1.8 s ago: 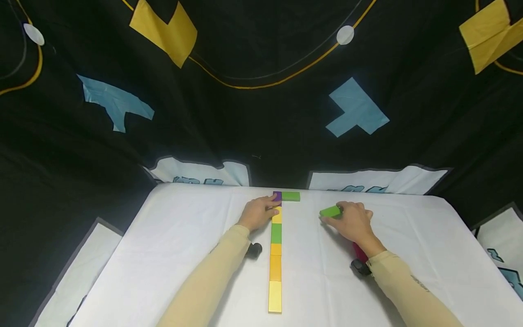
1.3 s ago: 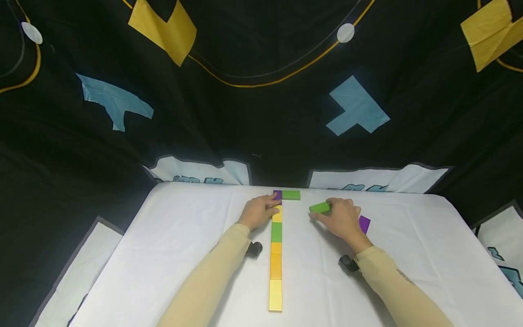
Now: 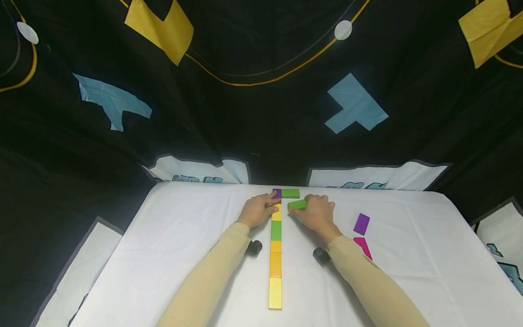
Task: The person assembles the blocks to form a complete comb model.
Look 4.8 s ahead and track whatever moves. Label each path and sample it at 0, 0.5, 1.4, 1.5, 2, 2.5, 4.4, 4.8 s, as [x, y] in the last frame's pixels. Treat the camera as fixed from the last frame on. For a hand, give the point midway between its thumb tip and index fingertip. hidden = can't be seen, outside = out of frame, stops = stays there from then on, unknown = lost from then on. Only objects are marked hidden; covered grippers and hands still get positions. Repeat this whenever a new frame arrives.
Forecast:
right hand: [291, 204] [288, 205] [291, 203] [290, 203] [289, 202] [288, 202] [352, 209] [354, 218]

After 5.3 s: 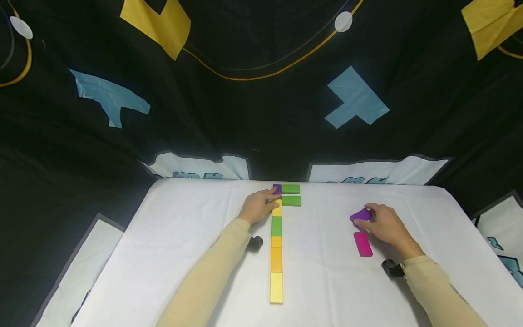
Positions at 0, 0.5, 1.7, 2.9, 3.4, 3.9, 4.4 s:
purple rectangular block: [361, 216] [361, 216] [348, 210] [318, 212] [308, 213] [300, 215] [297, 214]
right hand: [353, 214] [353, 215] [340, 209] [311, 211] [301, 212] [292, 214] [290, 214]

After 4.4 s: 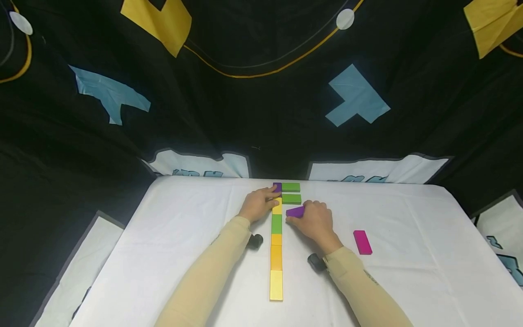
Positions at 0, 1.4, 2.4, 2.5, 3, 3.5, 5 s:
right hand: [290, 212] [293, 212] [303, 206] [307, 204] [335, 208] [350, 220] [356, 237]

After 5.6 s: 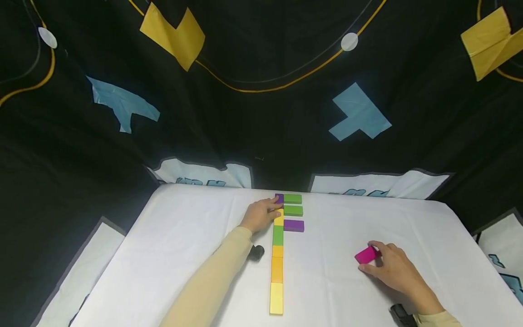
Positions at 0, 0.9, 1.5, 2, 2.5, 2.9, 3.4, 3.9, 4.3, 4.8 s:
pink rectangular block: [367, 255] [360, 250] [350, 248] [338, 247] [327, 244] [318, 242] [308, 241] [305, 242] [304, 242] [299, 241]
right hand: [357, 253] [352, 250] [341, 248] [330, 247] [319, 244] [310, 241] [300, 241] [299, 239] [303, 238] [297, 239]

